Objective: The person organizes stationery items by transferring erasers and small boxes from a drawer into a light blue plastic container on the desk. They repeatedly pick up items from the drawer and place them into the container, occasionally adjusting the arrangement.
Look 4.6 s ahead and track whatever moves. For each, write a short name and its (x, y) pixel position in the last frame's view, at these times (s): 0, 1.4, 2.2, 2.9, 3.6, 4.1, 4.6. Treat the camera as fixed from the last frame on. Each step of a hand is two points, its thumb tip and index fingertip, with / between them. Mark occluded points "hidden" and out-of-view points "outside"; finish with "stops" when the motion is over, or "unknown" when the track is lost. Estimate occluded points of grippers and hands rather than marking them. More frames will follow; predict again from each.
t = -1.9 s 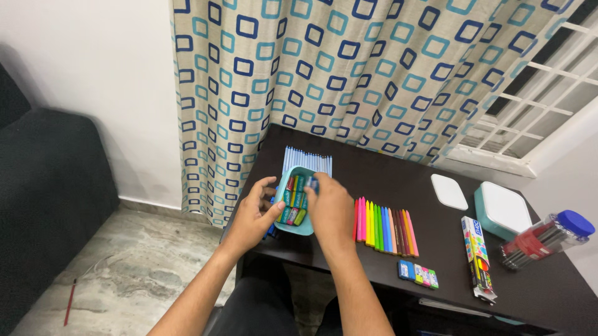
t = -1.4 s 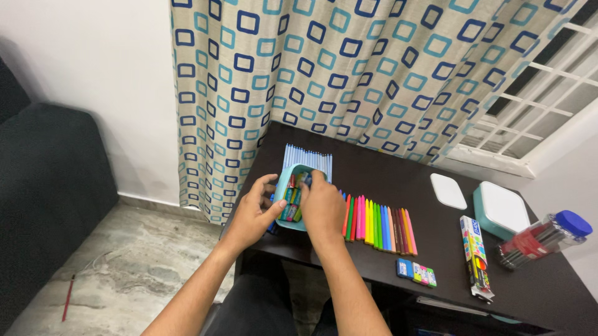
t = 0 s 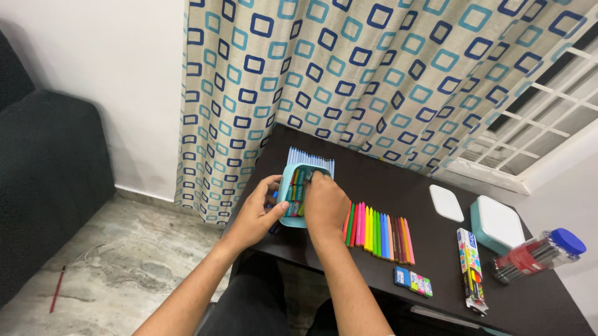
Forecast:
blue and white eraser: (406, 278) (403, 278) (337, 226) (292, 208) stops
green and white eraser: (428, 287) (428, 287) (428, 287) (428, 287) (435, 283) (439, 280) (321, 217)
right hand: (310, 183)/(316, 185) (395, 279)/(405, 273) (338, 236)/(340, 222) (287, 210)/(290, 200) (427, 296)/(426, 268) (435, 285)/(441, 261) (315, 228)/(318, 204)

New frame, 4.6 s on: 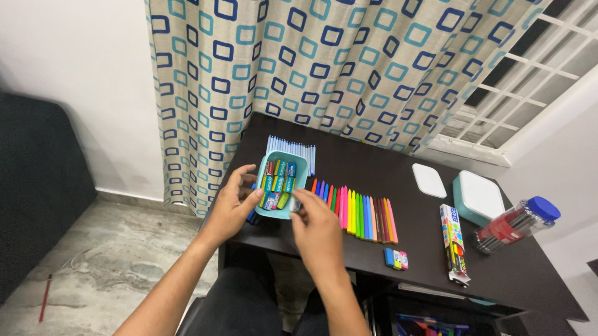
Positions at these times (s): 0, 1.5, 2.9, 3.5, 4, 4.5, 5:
green and white eraser: (296, 203) (273, 201) stops
pink and white eraser: (404, 260) (394, 243) (303, 196) (282, 199) stops
right hand: (292, 214)/(294, 190) (387, 246)/(394, 235) (299, 200)/(299, 191) (283, 197)/(280, 194) (351, 203)/(353, 195) (375, 257)/(385, 247) (380, 255)/(389, 249)

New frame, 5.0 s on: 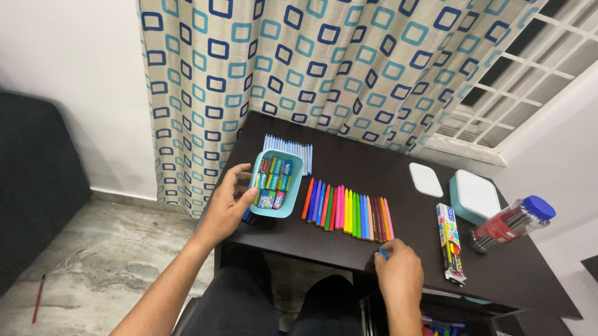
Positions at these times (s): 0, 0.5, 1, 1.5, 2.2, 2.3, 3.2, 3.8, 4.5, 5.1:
plain blue eraser: (383, 253) (377, 224) (262, 186) (265, 183) (265, 183) (270, 182) (269, 187) stops
yellow and white eraser: (394, 259) (394, 259) (394, 259) (394, 259) (394, 259) (394, 259) (394, 259) (393, 258) (360, 230) (283, 183)
right hand: (377, 254)/(387, 247) (376, 232)/(380, 217) (259, 194)/(264, 178) (265, 192)/(269, 177) (262, 189)/(266, 176) (271, 186)/(277, 174) (278, 183)/(279, 169) (392, 255)/(401, 251) (355, 233)/(361, 223) (277, 184)/(288, 177)

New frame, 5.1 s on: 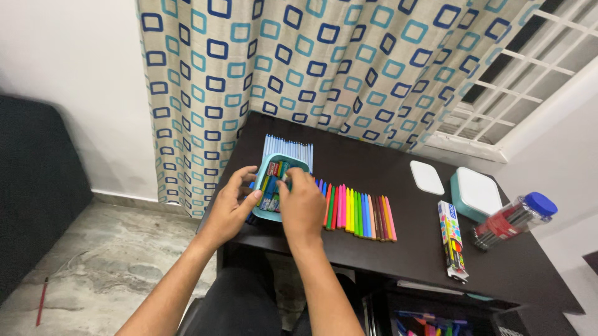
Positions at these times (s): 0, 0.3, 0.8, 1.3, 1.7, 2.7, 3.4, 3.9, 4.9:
light blue plastic container: (278, 187) (279, 188) (279, 186) (378, 211) (426, 237) (442, 247) stops
yellow and white eraser: (284, 181) (278, 184) (420, 246) stops
left hand: (260, 192)/(256, 169) (261, 193)/(255, 168) (261, 190)/(256, 167) (362, 207)/(355, 191) (424, 231)/(406, 225) (461, 242)/(456, 235) outside outside outside/(474, 334)
right hand: (279, 183)/(289, 176) (277, 182)/(287, 184) (310, 185)/(318, 177) (408, 222)/(404, 220) (451, 245)/(443, 244) (503, 303)/(499, 298) outside outside outside

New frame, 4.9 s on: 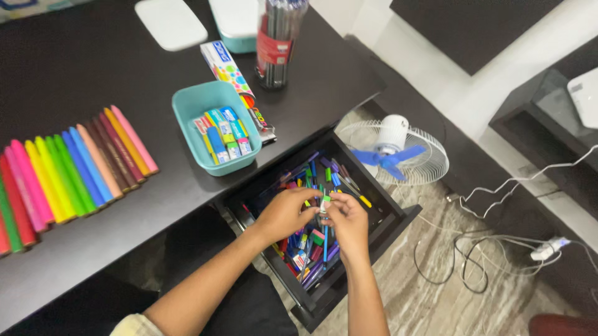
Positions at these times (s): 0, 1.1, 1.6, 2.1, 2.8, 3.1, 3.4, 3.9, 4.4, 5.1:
green-sleeved white eraser: (324, 204) (81, 212) outside outside outside outside outside outside stops
left hand: (314, 212)/(320, 193) (18, 271)/outside outside outside outside outside outside outside (58, 281)/(57, 240) (317, 238)/(320, 213)
right hand: (328, 203)/(329, 196) (67, 228)/(64, 197) outside outside outside outside outside outside (117, 231)/(112, 211) (330, 213)/(327, 202)

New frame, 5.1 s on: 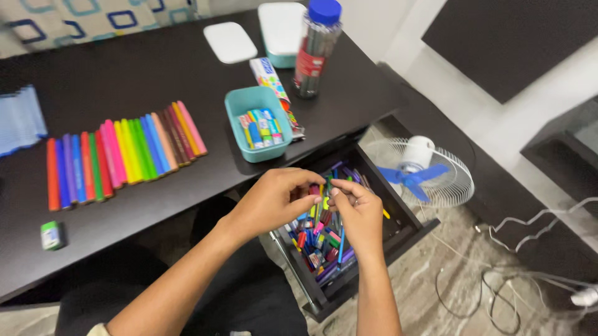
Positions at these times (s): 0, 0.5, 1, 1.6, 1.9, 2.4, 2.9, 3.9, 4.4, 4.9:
yellow-sleeved white eraser: hidden hidden hidden (321, 224) (326, 218) (330, 203) (279, 180) (38, 239) stops
left hand: (317, 200)/(321, 181) (334, 209)/(336, 199) (321, 218)/(326, 210) (313, 217)/(321, 211) (314, 221)/(322, 211) (322, 213)/(327, 196) (269, 197)/(269, 176) outside (19, 277)/outside (24, 271)/outside
right hand: (334, 190)/(331, 181) (351, 205)/(350, 201) (330, 221)/(333, 215) (317, 231)/(322, 219) (319, 223)/(328, 216) (327, 209)/(335, 196) (279, 191)/(284, 166) (43, 253)/(30, 224) (38, 255)/(27, 231) (51, 258)/(36, 230)

